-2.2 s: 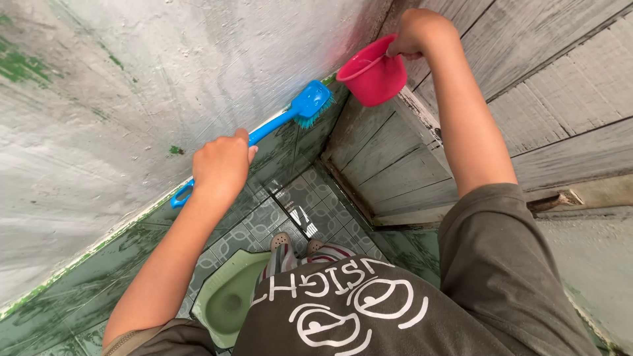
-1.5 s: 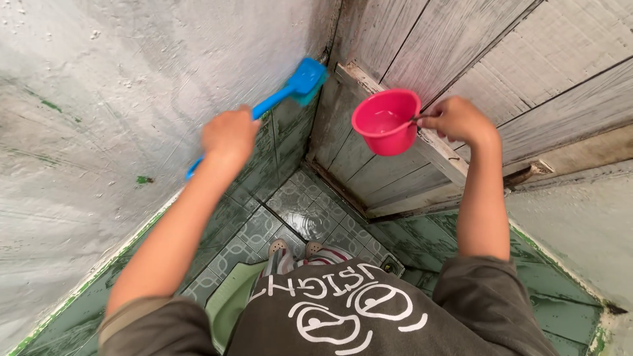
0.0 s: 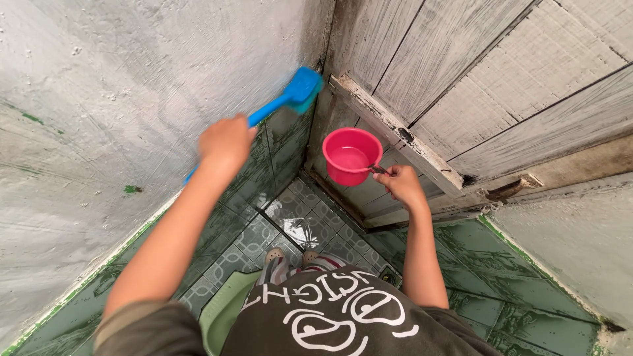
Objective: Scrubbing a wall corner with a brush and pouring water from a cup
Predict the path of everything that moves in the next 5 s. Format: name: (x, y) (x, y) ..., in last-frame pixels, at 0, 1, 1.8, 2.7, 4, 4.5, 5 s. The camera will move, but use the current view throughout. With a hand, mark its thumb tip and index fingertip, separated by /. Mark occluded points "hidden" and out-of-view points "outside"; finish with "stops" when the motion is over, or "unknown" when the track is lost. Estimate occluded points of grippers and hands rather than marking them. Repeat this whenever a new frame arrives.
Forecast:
blue long-handled scrub brush: (267, 110) (247, 124) (212, 161) (211, 165) (233, 138) (248, 121) (266, 107)
pink plastic water dipper: (352, 156) (350, 161) (345, 161) (323, 169) (343, 167) (349, 170) (350, 167)
left hand: (253, 131)/(241, 131) (234, 143)/(222, 142) (193, 191)/(178, 187) (199, 190)/(185, 189) (215, 166)/(203, 162) (230, 144)/(217, 141) (252, 127)/(241, 123)
right hand: (374, 176)/(383, 182) (373, 182)/(380, 188) (368, 180)/(376, 185) (350, 189)/(358, 193) (365, 191)/(371, 197) (369, 196)/(375, 202) (370, 193)/(375, 199)

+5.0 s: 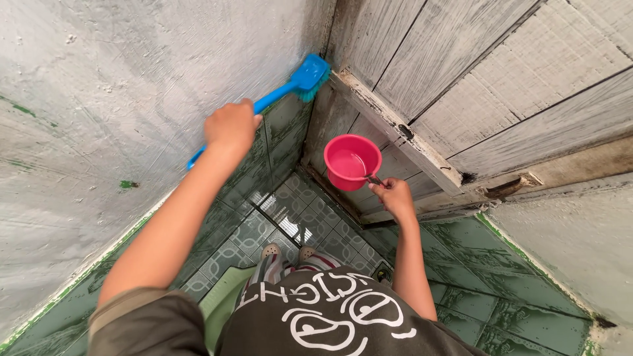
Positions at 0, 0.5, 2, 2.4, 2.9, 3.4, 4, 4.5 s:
blue long-handled scrub brush: (270, 99) (277, 95) (303, 78) (313, 65) (307, 93) (309, 62) (310, 51) (309, 58)
left hand: (256, 119)/(244, 114) (266, 113)/(253, 107) (277, 114)/(290, 138) (286, 103)/(302, 129) (285, 126)/(294, 151) (283, 97)/(294, 126) (284, 83)/(296, 114) (283, 91)/(295, 123)
right hand: (372, 187)/(376, 193) (372, 190)/(378, 195) (381, 194)/(387, 200) (386, 192)/(392, 199) (378, 190)/(385, 196) (374, 193)/(382, 200) (369, 188)/(379, 192) (366, 195)/(375, 200)

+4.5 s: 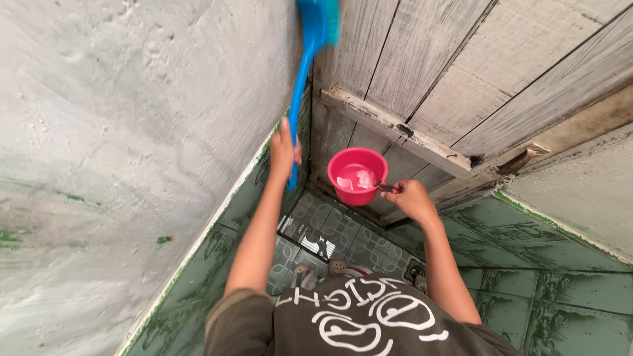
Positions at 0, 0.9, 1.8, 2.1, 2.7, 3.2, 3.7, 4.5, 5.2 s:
blue long-handled scrub brush: (301, 82) (294, 71) (305, 106) (303, 72) (299, 69) (300, 116) (295, 106) (292, 117) (295, 116)
pink plastic water dipper: (357, 176) (367, 145) (371, 154) (373, 149) (376, 156) (371, 162) (356, 96) (329, 33) (348, 40)
left hand: (283, 118)/(300, 144) (276, 108)/(292, 132) (300, 142)/(306, 163) (297, 112)/(306, 136) (291, 110)/(300, 135) (295, 150)/(299, 170) (285, 142)/(289, 164) (286, 145)/(287, 167) (288, 149)/(291, 170)
right hand: (383, 196)/(393, 199) (390, 177)/(398, 183) (396, 182)/(403, 187) (397, 178)/(403, 184) (400, 185)/(406, 191) (398, 188)/(407, 192) (393, 118)/(402, 124) (391, 6)/(419, 19) (401, 27)/(401, 26)

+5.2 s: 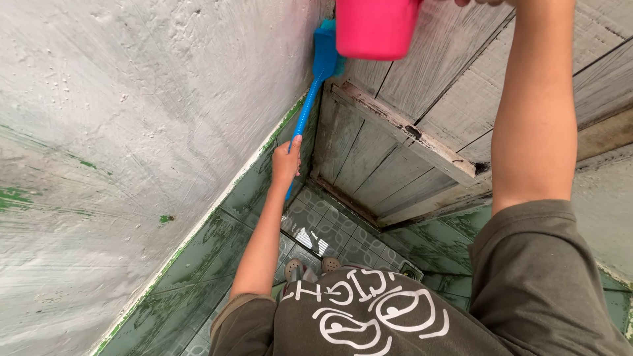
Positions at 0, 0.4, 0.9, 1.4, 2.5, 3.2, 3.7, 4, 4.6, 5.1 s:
blue long-handled scrub brush: (310, 103) (308, 89) (312, 95) (305, 58) (309, 79) (312, 73) (310, 101) (308, 55) (305, 68) (311, 81)
pink plastic water dipper: (376, 27) (383, 54) (378, 115) (365, 143) (372, 152) (379, 158) (375, 160) (376, 155) (378, 157) (382, 167)
left hand: (300, 135)/(301, 157) (297, 125)/(300, 148) (301, 132)/(303, 156) (298, 85)/(302, 113) (299, 116)/(302, 142) (302, 114)/(306, 138) (302, 134)/(304, 156) (302, 84)/(304, 112) (295, 104)/(297, 128) (300, 121)/(303, 143)
right hand: (431, 17)/(431, 16) (435, 47)/(433, 33) (416, 127)/(420, 117) (391, 160)/(396, 161) (396, 173)/(401, 176) (404, 177)/(407, 182) (400, 181)/(404, 185) (400, 178)/(403, 182) (401, 179)/(404, 183) (405, 188)/(411, 194)

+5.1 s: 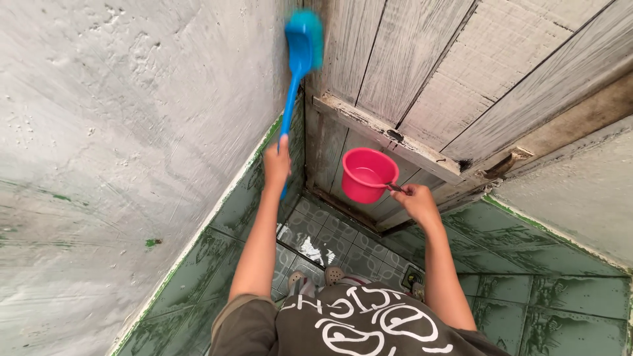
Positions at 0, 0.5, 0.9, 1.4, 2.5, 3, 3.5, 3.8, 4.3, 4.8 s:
blue long-handled scrub brush: (291, 99) (293, 114) (288, 75) (289, 73) (290, 105) (291, 120) (289, 103) (291, 87) (292, 113) (294, 114)
pink plastic water dipper: (369, 175) (370, 179) (369, 172) (373, 170) (367, 176) (367, 176) (360, 169) (364, 163) (361, 156) (356, 145)
left hand: (284, 137)/(289, 159) (287, 151)/(291, 172) (282, 112)/(288, 138) (283, 112)/(291, 135) (284, 141)/(289, 164) (286, 155)/(290, 174) (280, 141)/(285, 162) (286, 128)/(291, 149) (289, 147)/(294, 167) (289, 148)/(293, 167)
right hand: (394, 195)/(400, 200) (394, 200)/(399, 205) (391, 195)/(397, 200) (395, 193)/(402, 198) (391, 196)/(396, 200) (391, 198)/(396, 201) (384, 192)/(389, 196) (387, 187)/(392, 189) (386, 177)/(392, 179) (381, 169)/(386, 171)

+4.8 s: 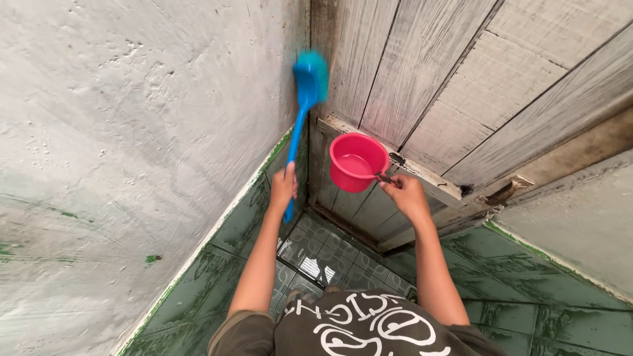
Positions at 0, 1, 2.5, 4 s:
blue long-handled scrub brush: (299, 130) (291, 94) (298, 131) (296, 104)
pink plastic water dipper: (358, 161) (358, 170) (362, 174) (363, 175)
left hand: (293, 162)/(296, 181) (285, 129)/(289, 151) (291, 165)/(294, 185) (286, 141)/(289, 162)
right hand: (382, 185)/(387, 187) (380, 194)/(385, 195) (385, 197)/(390, 199) (385, 199)/(390, 201)

